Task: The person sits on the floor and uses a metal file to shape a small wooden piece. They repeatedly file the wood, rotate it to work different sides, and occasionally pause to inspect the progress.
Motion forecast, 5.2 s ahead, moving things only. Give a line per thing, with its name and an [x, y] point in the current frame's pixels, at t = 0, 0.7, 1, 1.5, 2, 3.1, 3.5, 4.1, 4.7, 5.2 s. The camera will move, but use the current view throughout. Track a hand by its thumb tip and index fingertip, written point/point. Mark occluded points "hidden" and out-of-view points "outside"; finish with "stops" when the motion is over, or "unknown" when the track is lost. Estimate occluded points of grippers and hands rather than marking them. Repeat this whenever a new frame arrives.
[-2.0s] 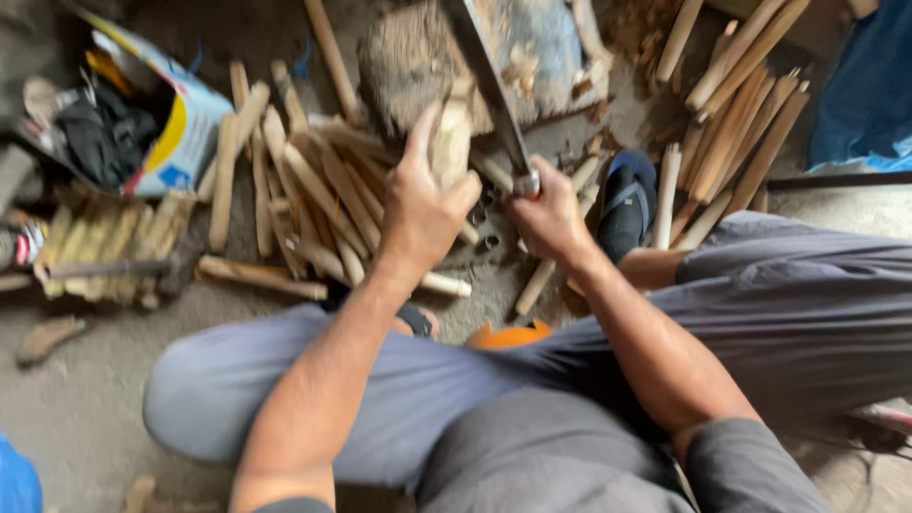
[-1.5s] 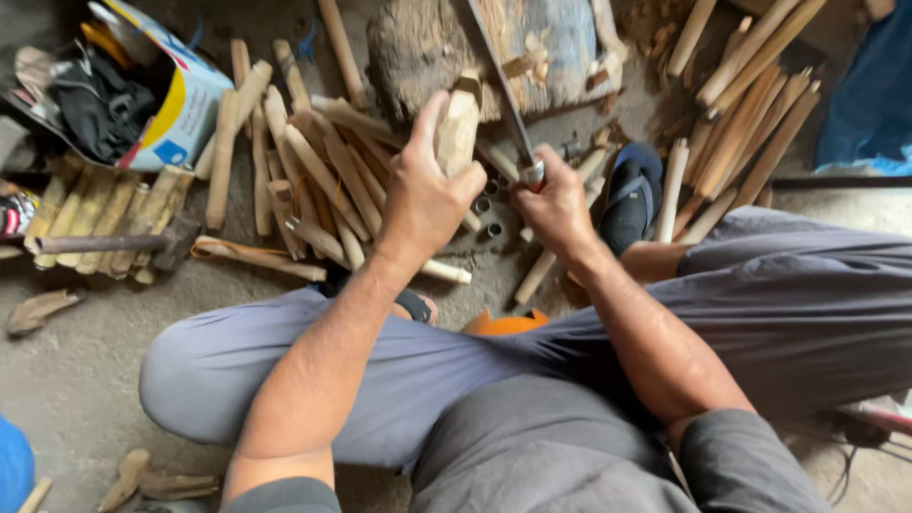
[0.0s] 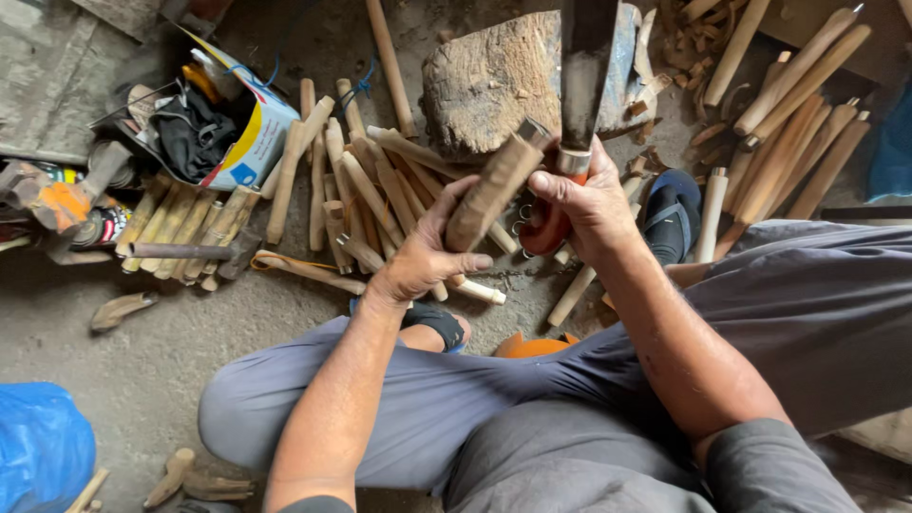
carved wooden handle with metal ferrule: [494, 188] [488, 198] [489, 203] [474, 187] [459, 153] [414, 114] [422, 106] [422, 110] [404, 117] [408, 125]
machete with red-brown handle: [583, 86] [561, 97] [563, 99] [571, 103] [589, 88] [499, 117] [515, 117] [506, 143] [473, 120] [472, 124]
left hand: [490, 267]/[481, 178] [493, 230]/[490, 184] [504, 244]/[501, 193] [447, 193]/[440, 153] [396, 194]/[378, 122] [439, 130]/[371, 87] [451, 129]/[381, 88] [461, 133]/[385, 87] [454, 131]/[373, 75] [459, 135]/[377, 82]
right hand: [536, 177]/[551, 144] [518, 208]/[538, 158] [515, 206]/[535, 159] [513, 205]/[538, 158] [543, 163]/[554, 133] [524, 199]/[540, 196] [531, 204]/[549, 203] [526, 199]/[543, 200] [516, 202]/[524, 190] [515, 206]/[523, 196]

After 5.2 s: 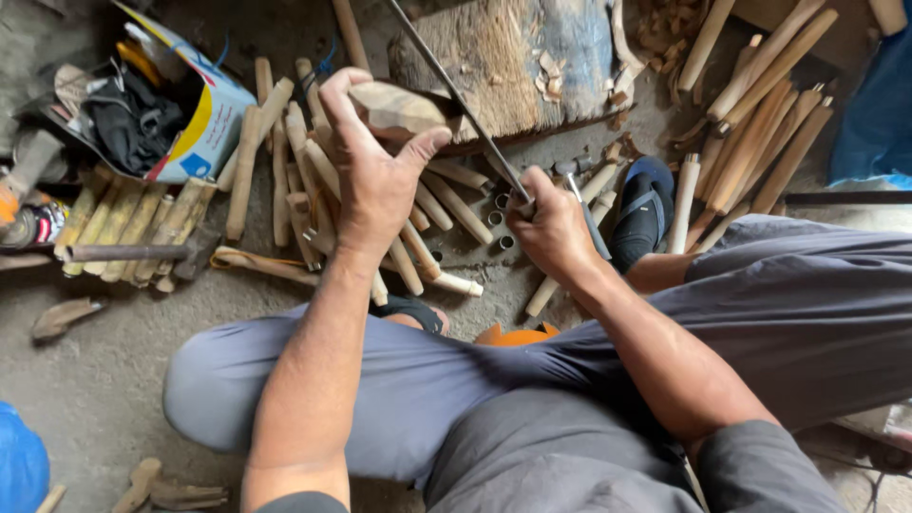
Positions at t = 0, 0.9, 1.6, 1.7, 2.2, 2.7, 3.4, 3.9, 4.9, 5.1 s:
carved wooden handle with metal ferrule: [402, 111] [408, 98] [420, 101] [419, 96] [406, 104] [412, 94] [417, 87] [417, 98] [426, 92] [422, 117]
machete with red-brown handle: [467, 111] [512, 110] [491, 99] [498, 92] [481, 88] [494, 87] [509, 102] [536, 97] [515, 100] [519, 94]
left hand: [457, 124]/[369, 63] [450, 118]/[368, 71] [461, 117]/[383, 72] [460, 125]/[382, 78] [452, 124]/[374, 79] [453, 112]/[371, 67] [452, 111]/[375, 70] [456, 118]/[380, 79] [460, 117]/[389, 75] [450, 118]/[375, 66]
right hand: [511, 198]/[519, 187] [525, 188]/[540, 185] [523, 183]/[533, 172] [514, 191]/[520, 181] [512, 197]/[524, 197] [523, 190]/[532, 178] [534, 177]/[549, 178] [544, 169]/[555, 177] [542, 171]/[556, 174] [532, 183]/[539, 171]

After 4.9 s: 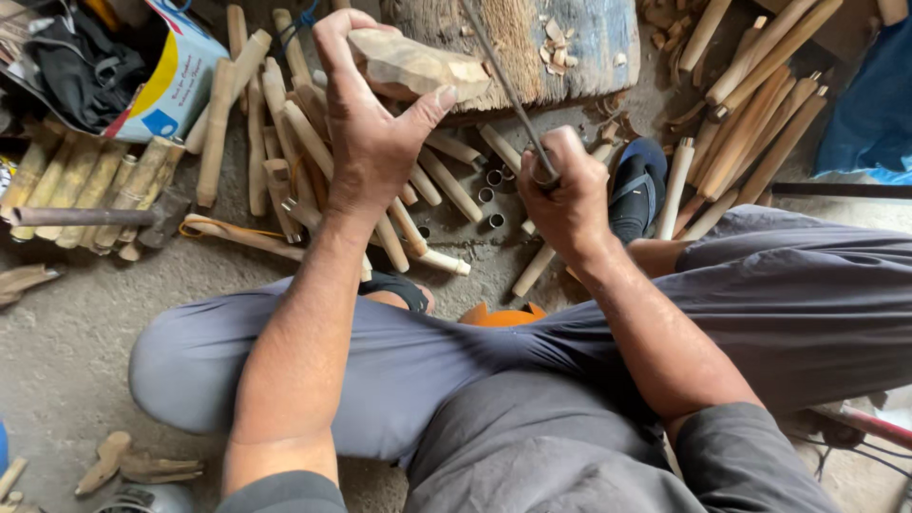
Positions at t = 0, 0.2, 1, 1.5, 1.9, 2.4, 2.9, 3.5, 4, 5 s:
carved wooden handle with metal ferrule: [418, 67] [413, 94] [442, 121] [455, 135] [461, 118] [444, 122] [442, 136] [451, 125] [450, 126] [446, 134]
machete with red-brown handle: [506, 83] [508, 77] [508, 59] [511, 53] [512, 54] [471, 72] [488, 81] [489, 103] [505, 95] [475, 89]
left hand: [453, 97]/[378, 46] [443, 96]/[363, 36] [446, 180]/[423, 127] [463, 182]/[434, 129] [456, 180]/[436, 109] [453, 158]/[438, 106] [455, 163]/[431, 93] [443, 158]/[425, 99] [446, 162]/[431, 108] [452, 166]/[433, 104]
right hand: [531, 157]/[545, 161] [518, 170]/[525, 158] [516, 173]/[521, 160] [517, 174]/[522, 157] [517, 168]/[521, 151] [505, 175]/[519, 179] [516, 179]/[528, 178] [526, 189]/[535, 191] [522, 183]/[535, 191] [509, 180]/[514, 182]

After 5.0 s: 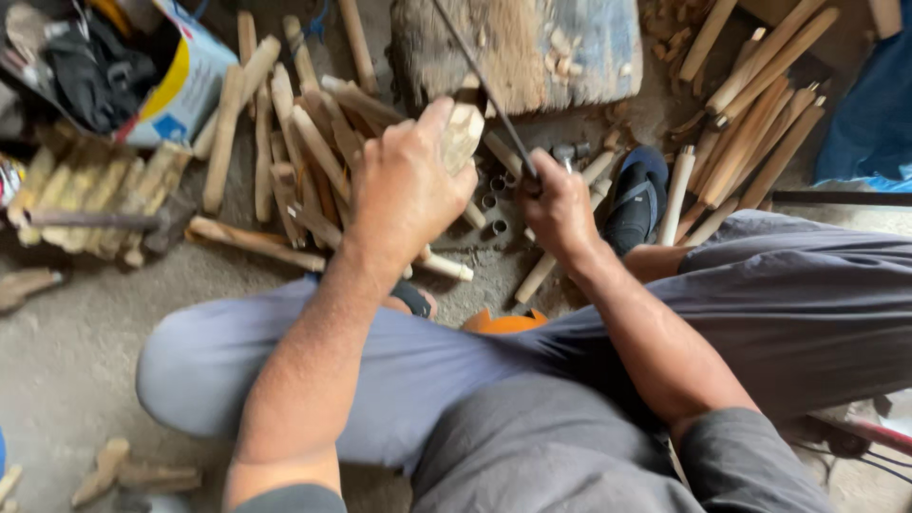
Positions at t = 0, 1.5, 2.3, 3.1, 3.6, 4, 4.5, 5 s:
carved wooden handle with metal ferrule: [459, 135] [460, 124] [445, 126] [489, 145] [478, 154] [462, 138] [466, 133] [428, 100]
machete with red-brown handle: [487, 88] [539, 84] [480, 4] [492, 14] [494, 28] [493, 26] [488, 22] [505, 29]
left hand: [464, 168]/[446, 105] [461, 173]/[439, 107] [451, 163]/[422, 99] [483, 193]/[463, 123] [467, 151]/[453, 121] [459, 144]/[393, 89] [431, 179]/[399, 83] [448, 138]/[396, 65]
right hand: [520, 182]/[526, 184] [533, 167]/[551, 177] [539, 126]/[559, 91] [506, 181]/[512, 95] [500, 197]/[514, 123] [508, 199]/[520, 129] [542, 149]/[532, 92] [541, 151]/[547, 105]

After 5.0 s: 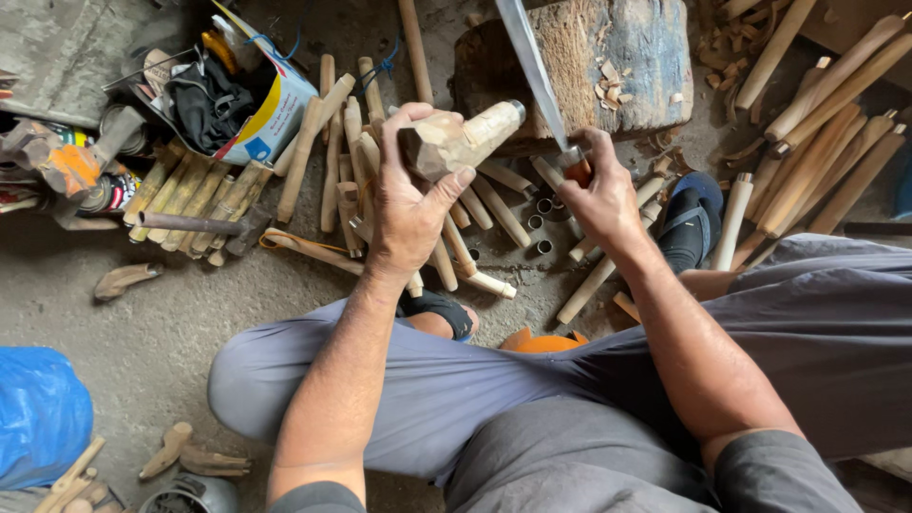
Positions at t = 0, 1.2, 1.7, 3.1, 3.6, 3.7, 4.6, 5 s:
carved wooden handle with metal ferrule: [459, 140] [479, 138] [477, 135] [473, 130] [469, 139] [472, 118] [472, 128] [480, 129]
machete with red-brown handle: [536, 74] [555, 124] [557, 120] [514, 114] [503, 118] [532, 117] [548, 113] [566, 118]
left hand: [475, 173]/[432, 110] [499, 173]/[451, 116] [497, 170]/[454, 111] [500, 152]/[454, 83] [496, 153]/[448, 89] [494, 162]/[450, 104] stops
right hand: [570, 185]/[576, 142] [545, 218]/[553, 218] [551, 212]/[561, 217] [538, 218]/[536, 204] [537, 202]/[542, 195] [532, 223]/[529, 205] [550, 195]/[562, 197] [555, 198]/[569, 206]

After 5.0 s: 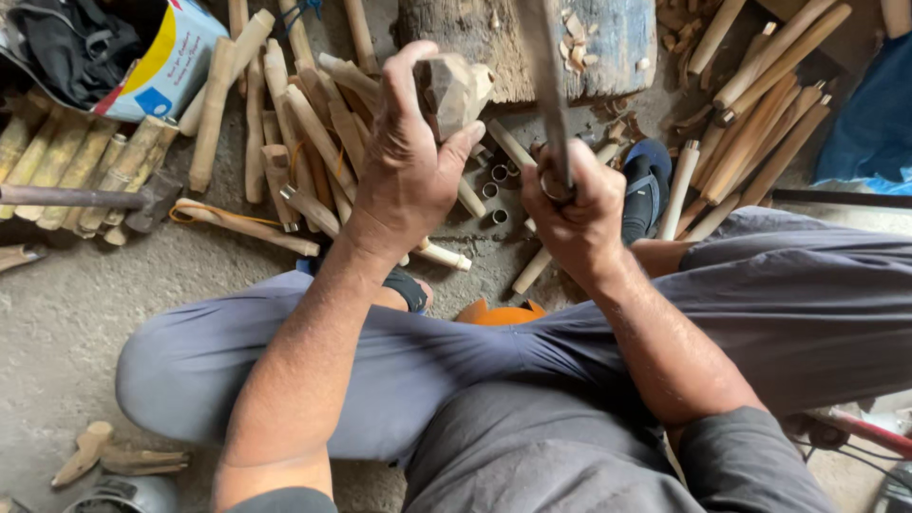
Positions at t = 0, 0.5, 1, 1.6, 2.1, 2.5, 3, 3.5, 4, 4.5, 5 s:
carved wooden handle with metal ferrule: [456, 93] [455, 88] [457, 87] [431, 102] [444, 132] [443, 136] [416, 111] [424, 97] [429, 93] [418, 113] [416, 79]
machete with red-brown handle: [547, 83] [572, 82] [527, 83] [542, 56] [538, 53] [537, 58] [541, 64] [462, 73] [484, 71] [508, 70] [506, 56]
left hand: [475, 128]/[426, 54] [477, 127]/[427, 61] [484, 125]/[434, 53] [403, 99]/[362, 41] [376, 114]/[386, 64] [372, 110]/[413, 92] [396, 105]/[383, 68] [457, 131]/[383, 65] [461, 119]/[392, 61] [454, 117]/[388, 60] [451, 121]/[384, 54]
right hand: [533, 171]/[548, 181] [542, 169]/[553, 174] [534, 170]/[544, 175] [539, 165]/[539, 157] [529, 169]/[536, 166] [537, 177]/[538, 169] [534, 174]/[539, 170] [508, 170]/[525, 172] [515, 164]/[520, 172] [520, 166]/[526, 151] [519, 168]/[517, 153]

